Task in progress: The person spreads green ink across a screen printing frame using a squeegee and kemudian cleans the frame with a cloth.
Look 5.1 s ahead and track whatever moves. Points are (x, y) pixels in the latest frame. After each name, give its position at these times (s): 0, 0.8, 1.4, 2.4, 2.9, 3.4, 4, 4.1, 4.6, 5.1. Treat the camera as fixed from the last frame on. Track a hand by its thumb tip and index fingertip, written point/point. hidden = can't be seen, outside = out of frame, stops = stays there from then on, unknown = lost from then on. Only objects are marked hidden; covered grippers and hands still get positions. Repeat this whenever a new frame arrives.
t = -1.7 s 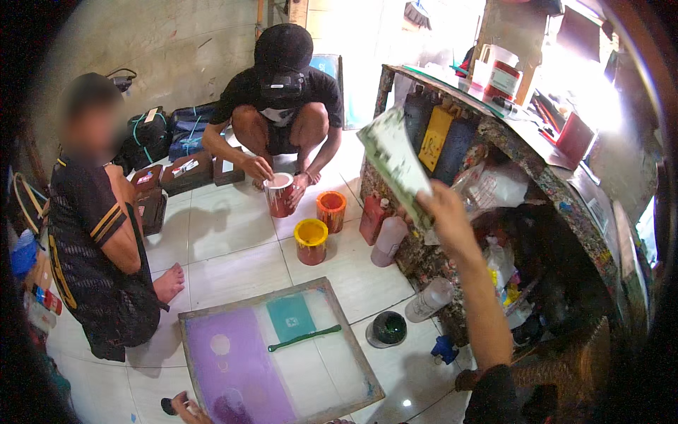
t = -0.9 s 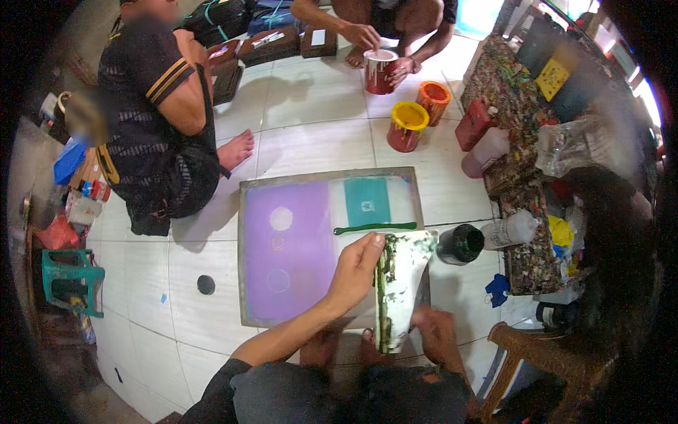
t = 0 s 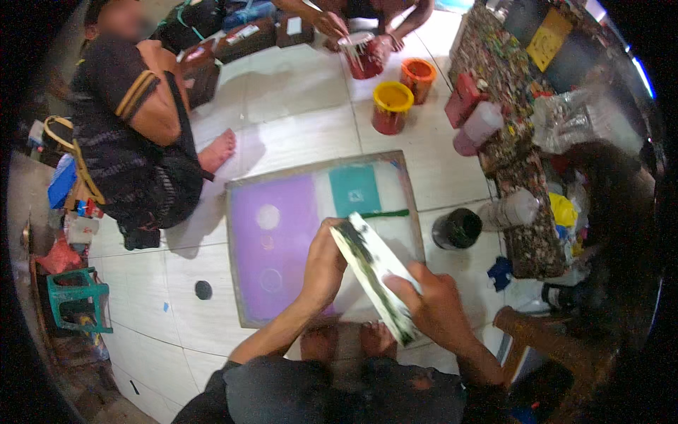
white ink-stained squeegee: (376, 273) (399, 229) (368, 222) (370, 231) (378, 297) (376, 299) (375, 217) (373, 216) (389, 290) (385, 300)
left hand: (328, 222)/(359, 234) (330, 306)/(323, 316) (253, 285)/(240, 278) (253, 285)/(239, 276) (249, 283)/(236, 276) stops
right hand: (394, 295)/(409, 298) (409, 226)/(400, 228) (372, 223)/(368, 220) (375, 236)/(369, 233) (382, 308)/(376, 297) (380, 308)/(373, 295) (386, 216)/(381, 215) (385, 216)/(381, 216) (394, 298)/(386, 288) (388, 310)/(382, 298)

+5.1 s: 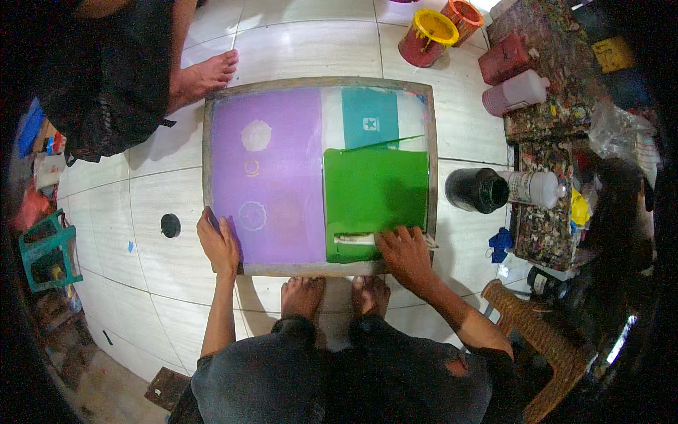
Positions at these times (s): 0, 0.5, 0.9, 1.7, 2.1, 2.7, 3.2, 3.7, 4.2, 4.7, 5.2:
white ink-stained squeegee: (383, 241) (388, 139) (388, 227) (381, 268) (380, 160) (379, 157) (377, 227) (374, 231) (372, 205) (379, 166) (384, 217)
right hand: (386, 252)/(380, 237) (392, 145)/(387, 140) (395, 237)/(385, 224) (383, 276)/(376, 261) (385, 170)/(378, 158) (388, 166)/(383, 160) (381, 240)/(374, 225) (377, 247)/(371, 229) (374, 214)/(369, 200) (388, 172)/(381, 166) (391, 229)/(384, 216)

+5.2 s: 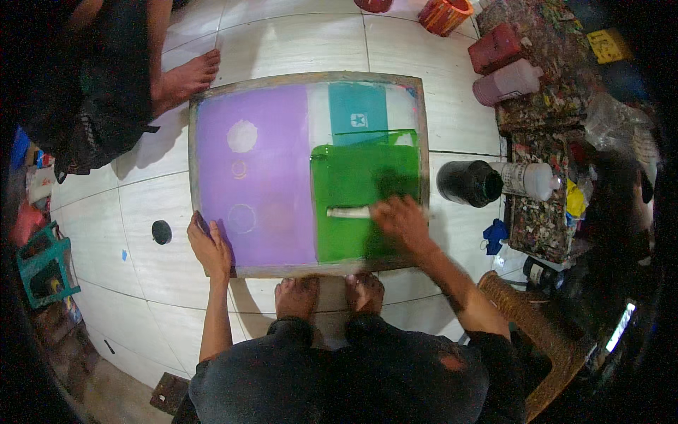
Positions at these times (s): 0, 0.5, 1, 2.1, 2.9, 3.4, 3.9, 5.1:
white ink-stained squeegee: (376, 212) (373, 208) (415, 210) (332, 202) (364, 165) (365, 152) (368, 256) (472, 208)
right hand: (383, 224)/(376, 211) (380, 218)/(378, 206) (415, 219)/(418, 222) (345, 218)/(347, 215) (370, 178)/(363, 167) (369, 161)/(366, 155) (373, 266)/(364, 250) (487, 223)/(493, 204)

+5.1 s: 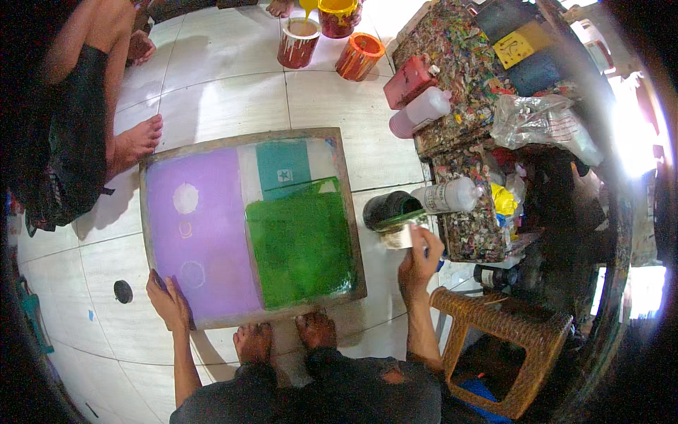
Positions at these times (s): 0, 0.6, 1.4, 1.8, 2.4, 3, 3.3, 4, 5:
white ink-stained squeegee: (398, 233) (430, 245) (303, 202) (303, 239) (298, 204) (307, 251) (301, 253) (315, 249) (304, 195)
right hand: (416, 243)/(416, 225) (440, 253)/(446, 235) (314, 208)/(307, 196) (314, 240)/(302, 226) (307, 213)/(301, 203) (319, 258)/(314, 249) (310, 262)/(305, 252) (330, 259)/(318, 244) (313, 206)/(303, 190)

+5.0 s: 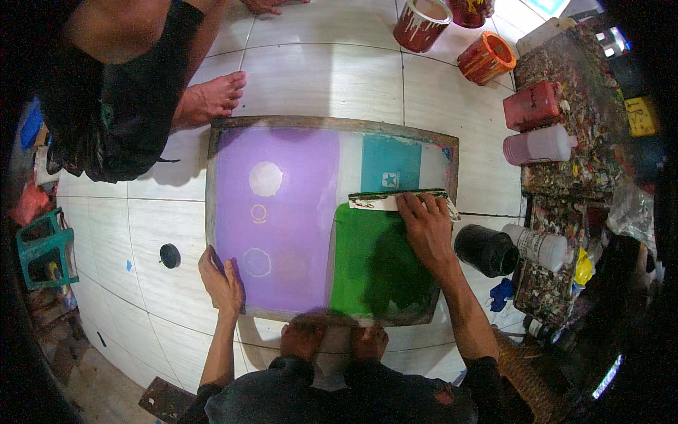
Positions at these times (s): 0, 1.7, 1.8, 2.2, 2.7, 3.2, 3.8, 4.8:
white ink-stained squeegee: (403, 202) (423, 299) (424, 299) (459, 307) (581, 334) (535, 252) (379, 278) (385, 153)
wooden screen printing frame: (334, 219) (325, 210) (325, 208) (325, 217) (375, 330) (309, 218) stops
left hand: (227, 259)/(208, 248) (216, 275)/(211, 269) (216, 274)/(211, 269) (195, 284)/(198, 278) (111, 308)/(85, 283) (141, 241)/(117, 227) (157, 215)/(135, 198) (157, 219)/(135, 202)
right hand: (409, 218)/(402, 197) (432, 299)/(427, 289) (431, 300)/(428, 288) (463, 313)/(450, 300) (578, 345)/(570, 312) (531, 275)/(529, 242) (386, 291)/(379, 274) (397, 177)/(388, 148)

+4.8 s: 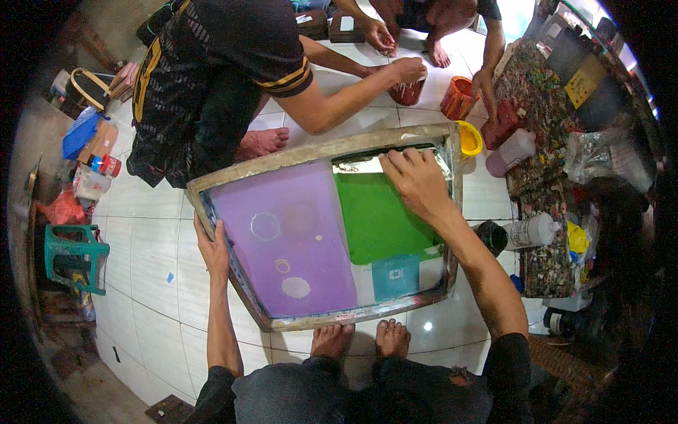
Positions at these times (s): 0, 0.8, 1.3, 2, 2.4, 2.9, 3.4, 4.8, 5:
white ink-stained squeegee: (385, 164) (389, 186) (395, 237) (397, 250) (400, 261) (395, 214) (388, 188) (394, 224) (377, 166)
right hand: (395, 178)/(386, 161) (400, 195)/(391, 180) (403, 248)/(392, 230) (404, 260)/(396, 243) (408, 270)/(400, 254) (405, 225)/(396, 208) (396, 192)/(387, 180) (405, 234)/(395, 221) (387, 178)/(381, 164)

